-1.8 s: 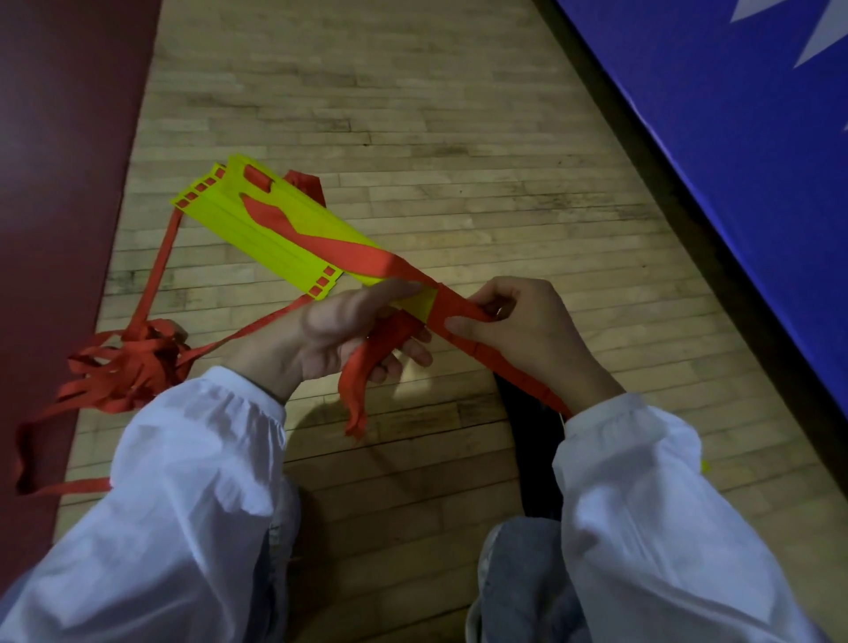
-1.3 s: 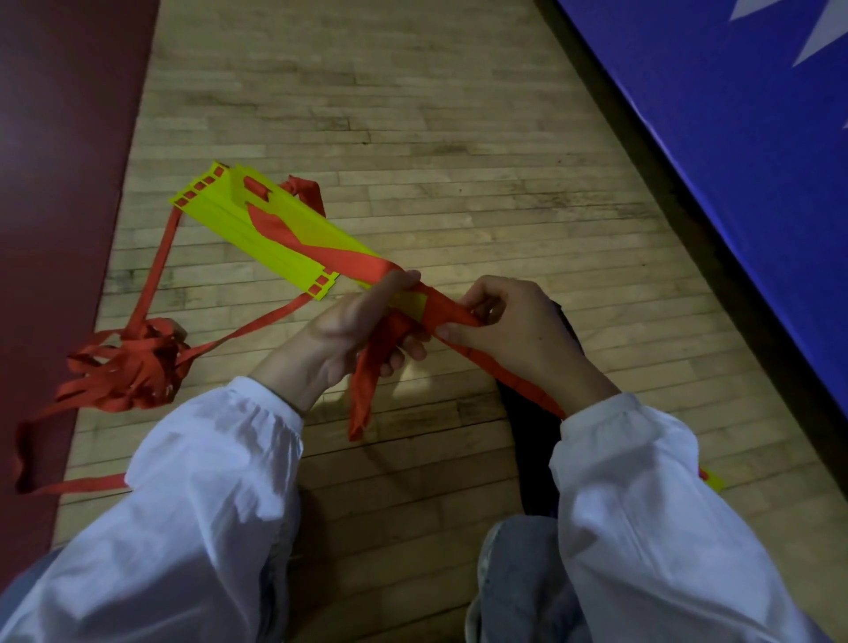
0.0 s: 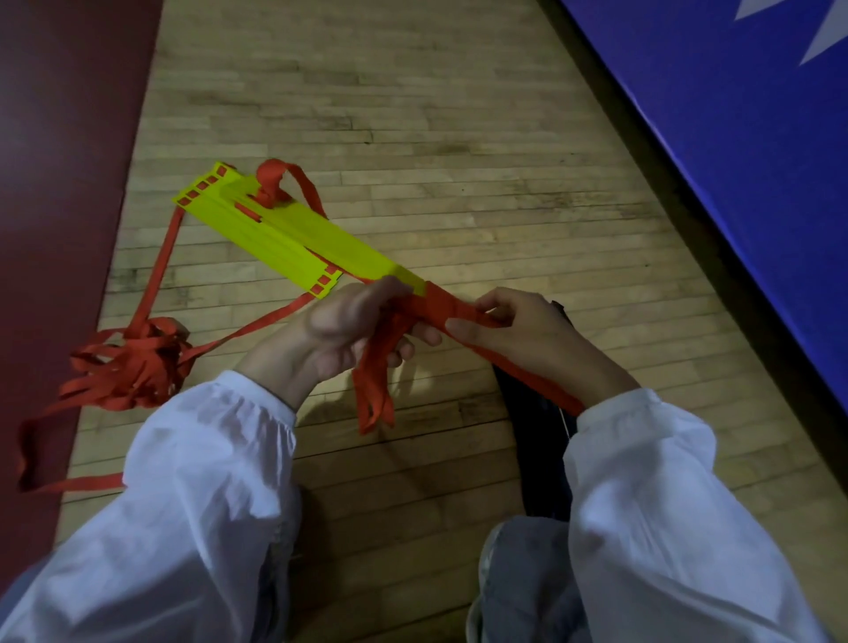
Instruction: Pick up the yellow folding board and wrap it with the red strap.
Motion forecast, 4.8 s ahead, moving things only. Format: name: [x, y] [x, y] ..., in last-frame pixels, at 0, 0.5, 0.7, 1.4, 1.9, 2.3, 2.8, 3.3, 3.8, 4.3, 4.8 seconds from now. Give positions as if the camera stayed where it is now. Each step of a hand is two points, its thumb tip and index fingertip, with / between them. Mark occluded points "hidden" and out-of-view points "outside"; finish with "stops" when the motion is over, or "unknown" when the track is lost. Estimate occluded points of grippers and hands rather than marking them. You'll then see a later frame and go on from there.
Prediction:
yellow folding board with red strap: [444, 309] [448, 305] [452, 298] [448, 315] [455, 326] [452, 315] [456, 325] [460, 325] [462, 327] [470, 336] [466, 325]
left hand: [414, 285]/[442, 310] [421, 290]/[446, 324] [423, 281]/[439, 336] [416, 263]/[430, 328] [430, 272]/[440, 335] [429, 281]/[426, 352] [414, 300]/[434, 335] [422, 294]/[429, 341] [420, 272]/[429, 330] [429, 266]/[431, 328] [425, 278]/[421, 336]
right hand: [446, 315]/[461, 308] [450, 309]/[464, 318] [452, 306]/[477, 311] [440, 335]/[475, 326] [448, 299]/[441, 335] [447, 301]/[454, 316] [456, 311]/[455, 318] [453, 317]/[467, 309] [444, 331]/[462, 315] [451, 298]/[445, 328] [445, 304]/[461, 307]

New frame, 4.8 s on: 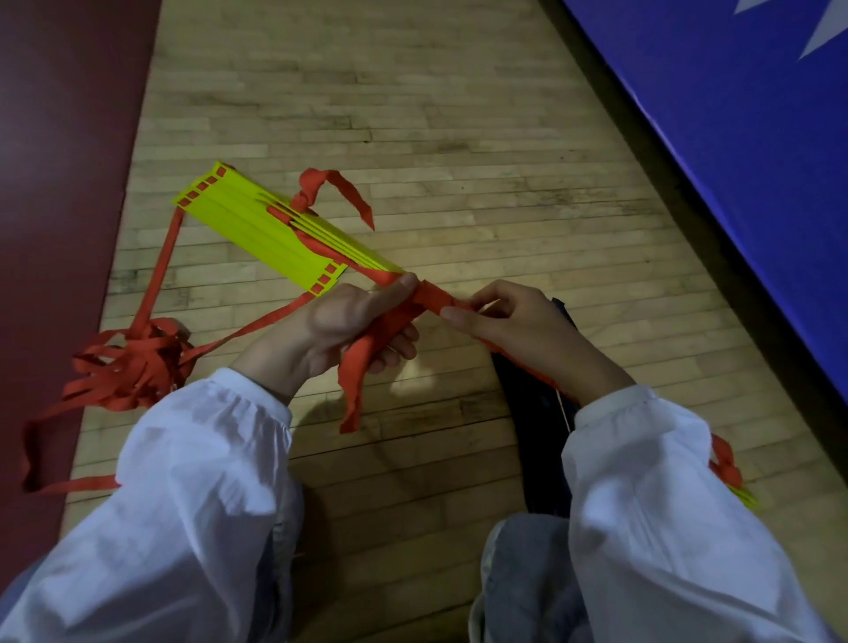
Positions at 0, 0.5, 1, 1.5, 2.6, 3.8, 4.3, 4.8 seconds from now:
yellow folding board with red strap: [464, 322] [468, 329] [468, 324] [477, 350] [476, 337] [469, 328] [477, 345] [477, 342]
left hand: [422, 275]/[419, 333] [413, 300]/[419, 333] [402, 251]/[423, 341] [406, 259]/[427, 333] [406, 293]/[422, 317] [409, 266]/[426, 325] [418, 262]/[424, 323] [410, 285]/[422, 310]
right hand: [443, 301]/[459, 303] [448, 313]/[455, 309] [445, 323]/[467, 308] [446, 307]/[439, 335] [452, 302]/[469, 336] [434, 321]/[461, 338] [449, 289]/[453, 340] [453, 288]/[455, 340]

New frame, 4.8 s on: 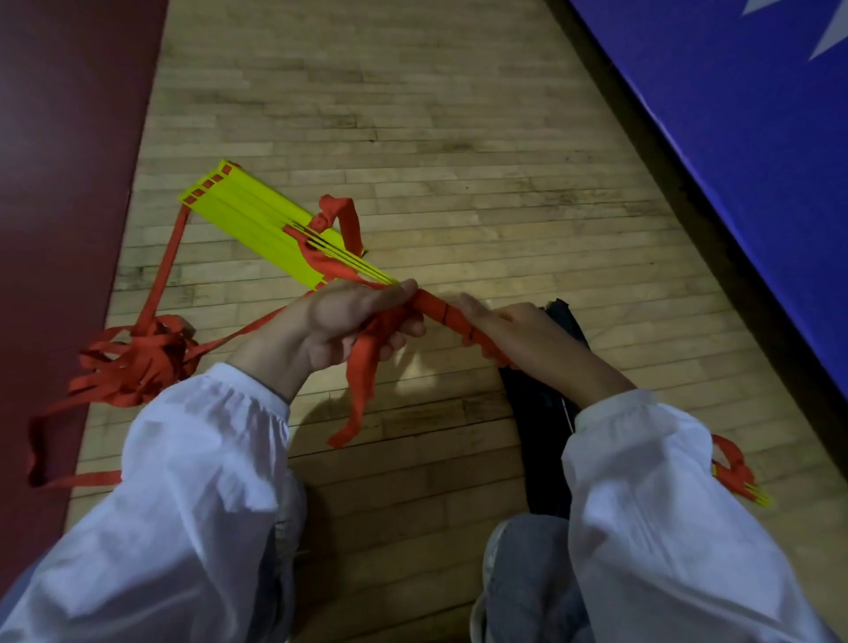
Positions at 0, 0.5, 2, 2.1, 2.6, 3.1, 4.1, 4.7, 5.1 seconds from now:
yellow folding board with red strap: [484, 342] [486, 346] [494, 351] [494, 351] [500, 363] [492, 345] [498, 365] [495, 356] [498, 357]
left hand: [417, 284]/[429, 310] [416, 304]/[429, 314] [421, 273]/[422, 322] [418, 276]/[426, 322] [413, 301]/[427, 327] [417, 269]/[437, 323] [416, 268]/[428, 319] [406, 287]/[419, 310] [403, 298]/[420, 313]
right hand: [460, 288]/[461, 341] [447, 311]/[466, 339] [458, 293]/[451, 318] [457, 297]/[450, 319] [455, 304]/[454, 337] [446, 324]/[472, 335] [454, 295]/[451, 352] [459, 296]/[467, 346] [447, 320]/[464, 338]

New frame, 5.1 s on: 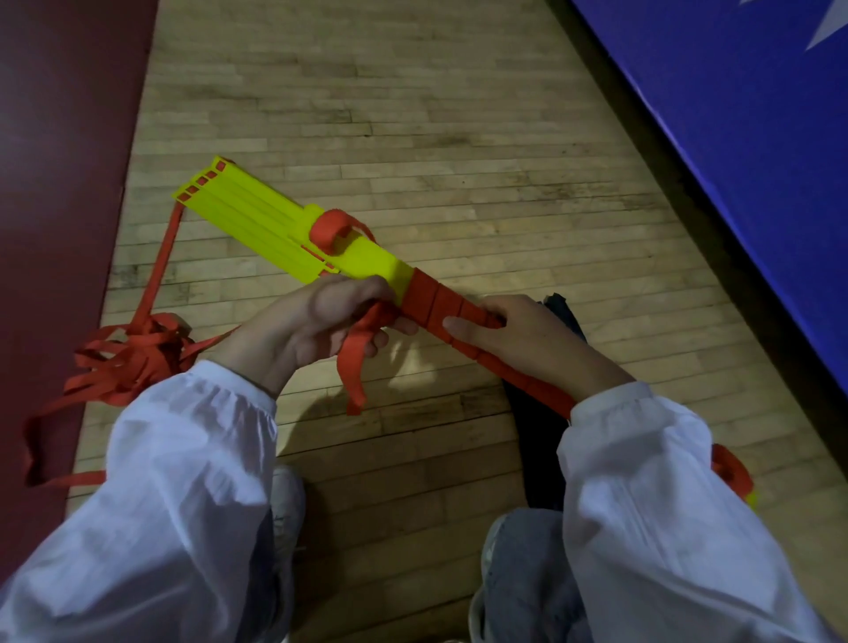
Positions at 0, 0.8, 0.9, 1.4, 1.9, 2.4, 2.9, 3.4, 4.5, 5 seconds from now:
yellow folding board with red strap: [493, 351] [492, 364] [490, 358] [493, 351] [500, 340] [495, 320] [498, 350] [502, 363] [501, 374] [505, 383]
left hand: [397, 293]/[414, 308] [398, 255]/[419, 306] [399, 258]/[419, 309] [401, 276]/[401, 290] [410, 275]/[420, 328] [399, 253]/[445, 324] [400, 293]/[422, 311] [398, 286]/[408, 328] [396, 266]/[411, 306] [389, 248]/[412, 309]
right hand: [441, 315]/[459, 332] [447, 287]/[443, 348] [442, 294]/[443, 348] [433, 307]/[448, 324] [435, 305]/[478, 324] [441, 324]/[483, 320] [438, 333]/[457, 329] [423, 351]/[426, 324] [423, 332]/[436, 311] [425, 302]/[432, 317]

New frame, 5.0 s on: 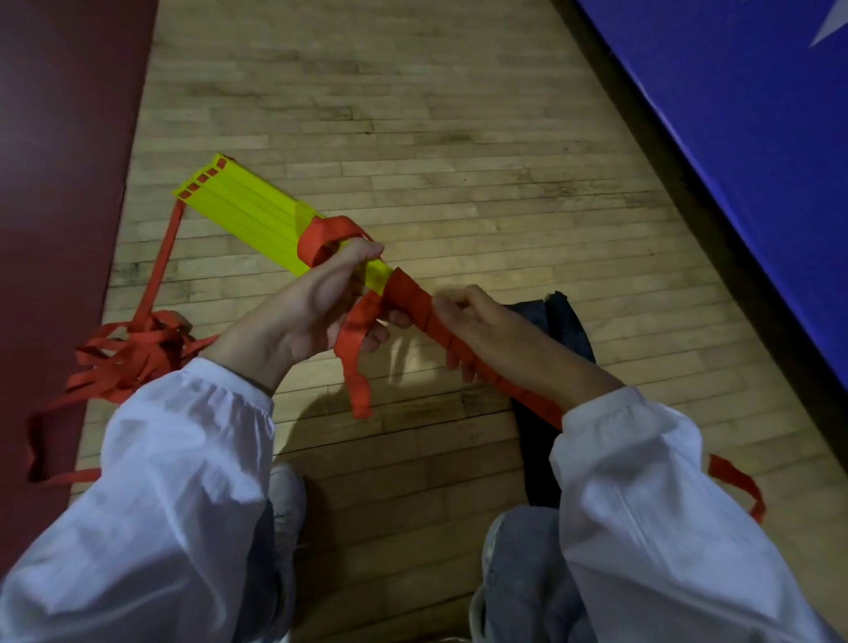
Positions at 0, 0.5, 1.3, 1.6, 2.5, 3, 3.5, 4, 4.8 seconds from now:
yellow folding board with red strap: [506, 381] [506, 362] [516, 368] [510, 351] [514, 365] [516, 359] [518, 374] [523, 390] [520, 377]
left hand: [390, 245]/[413, 307] [393, 237]/[413, 305] [395, 248]/[410, 286] [392, 250]/[397, 302] [396, 247]/[398, 303] [384, 280]/[395, 296] [379, 280]/[391, 298] [395, 252]/[394, 306] [399, 260]/[400, 311]
right hand: [426, 299]/[433, 315] [443, 290]/[443, 317] [444, 311]/[462, 324] [436, 323]/[437, 302] [451, 284]/[453, 330] [438, 310]/[448, 334] [436, 316]/[451, 333] [421, 348]/[430, 341] [446, 294]/[450, 341]

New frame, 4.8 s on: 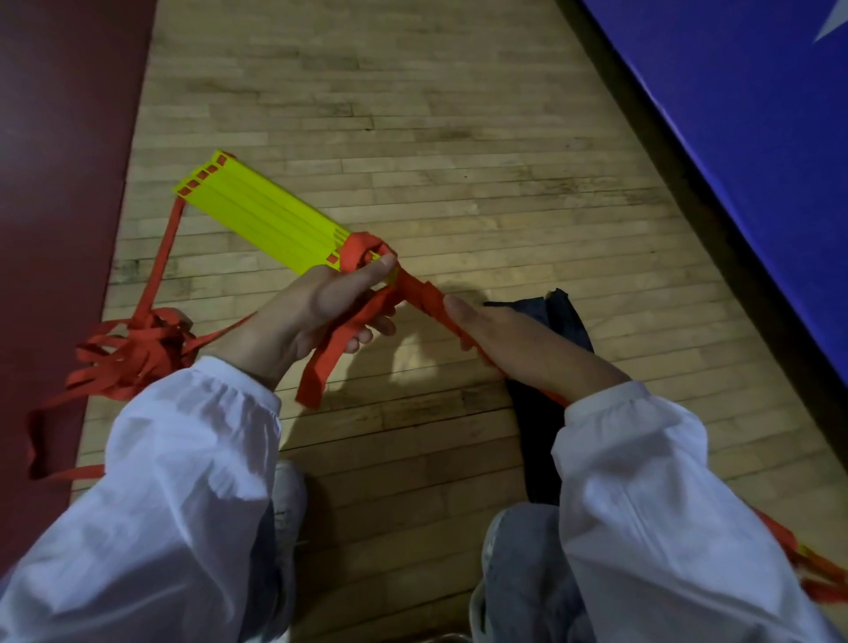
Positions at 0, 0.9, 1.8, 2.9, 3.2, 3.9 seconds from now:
yellow folding board with red strap: [519, 374] [527, 383] [527, 393] [535, 409] [526, 414] [671, 524]
left hand: [399, 256]/[399, 308] [392, 276]/[394, 300] [403, 306]/[400, 327] [409, 303]/[409, 308] [423, 304]/[424, 304] [644, 429]/[641, 433]
right hand: [446, 290]/[449, 338] [427, 329]/[448, 319] [439, 343]/[477, 353] [424, 313]/[435, 357] [441, 306]/[430, 338] [637, 439]/[611, 455]

